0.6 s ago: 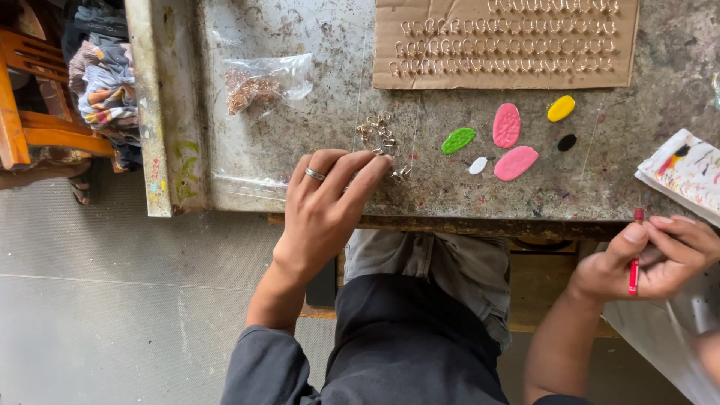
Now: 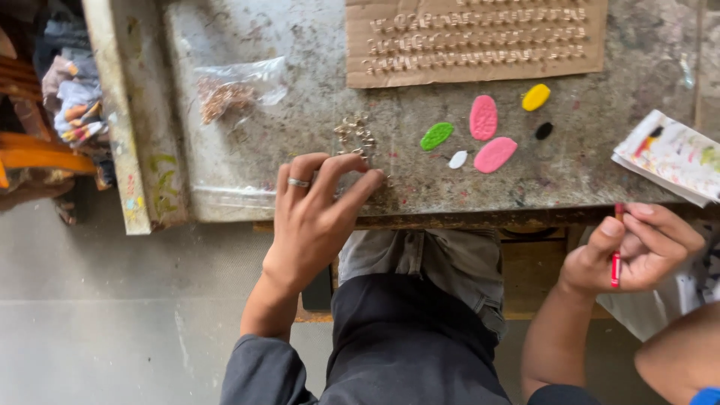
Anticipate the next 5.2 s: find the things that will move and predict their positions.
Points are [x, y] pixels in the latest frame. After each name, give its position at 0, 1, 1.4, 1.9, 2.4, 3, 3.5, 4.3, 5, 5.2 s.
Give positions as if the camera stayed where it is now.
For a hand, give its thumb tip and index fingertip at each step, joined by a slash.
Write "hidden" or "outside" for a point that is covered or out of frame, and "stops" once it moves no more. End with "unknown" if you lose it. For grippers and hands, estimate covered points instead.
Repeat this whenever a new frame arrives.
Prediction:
red and white fine-tipped painting tool: [616, 247] [651, 235] [584, 199] [541, 146] [534, 140] [529, 142] [540, 146] [457, 220] stops
small gold earring: hidden hidden [407, 224] [402, 209] [400, 205] [399, 201] [397, 198] [395, 205] stops
left hand: [342, 176]/[376, 177] [410, 242]/[418, 243] [393, 226]/[398, 226] [391, 211]/[393, 209] [393, 207]/[392, 206] [393, 203]/[391, 200] [392, 201]/[389, 199] [392, 204]/[389, 199] [391, 202]/[388, 197] [391, 200]/[390, 193]
right hand: [622, 226]/[630, 220] [670, 204]/[656, 233] [555, 181]/[570, 180] [515, 123]/[527, 129] [506, 120]/[521, 126] [500, 125]/[519, 127] [512, 131]/[539, 129] [413, 208]/[429, 211] stops

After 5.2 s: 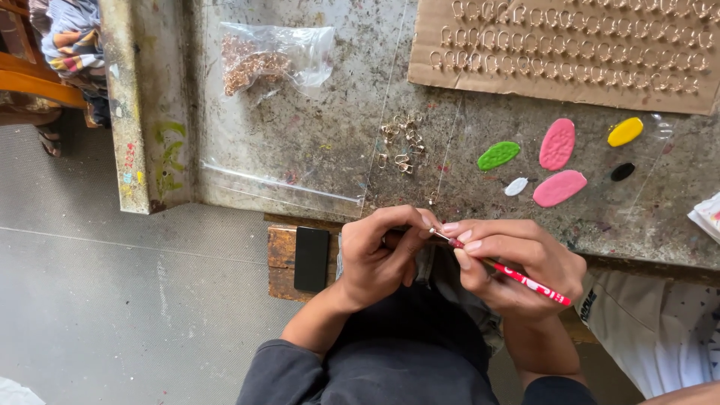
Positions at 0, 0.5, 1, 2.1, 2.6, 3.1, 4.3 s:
red and white fine-tipped painting tool: [503, 269] [503, 268] [503, 268] [504, 271] [504, 270] [508, 267] [486, 265]
small gold earring: [432, 231] [431, 230] [431, 231] [432, 232] [432, 231] [433, 233] [443, 261]
left hand: [430, 226]/[431, 219] [431, 226]/[433, 220] [431, 228]/[434, 220] [432, 227]/[432, 221] [431, 227]/[433, 222] [434, 231]/[435, 222] [431, 253]/[433, 244]
right hand: [455, 242]/[469, 249] [455, 242]/[468, 249] [456, 240]/[470, 247] [456, 247]/[469, 252] [455, 244]/[469, 251] [456, 238]/[469, 243] [457, 244]/[451, 249]

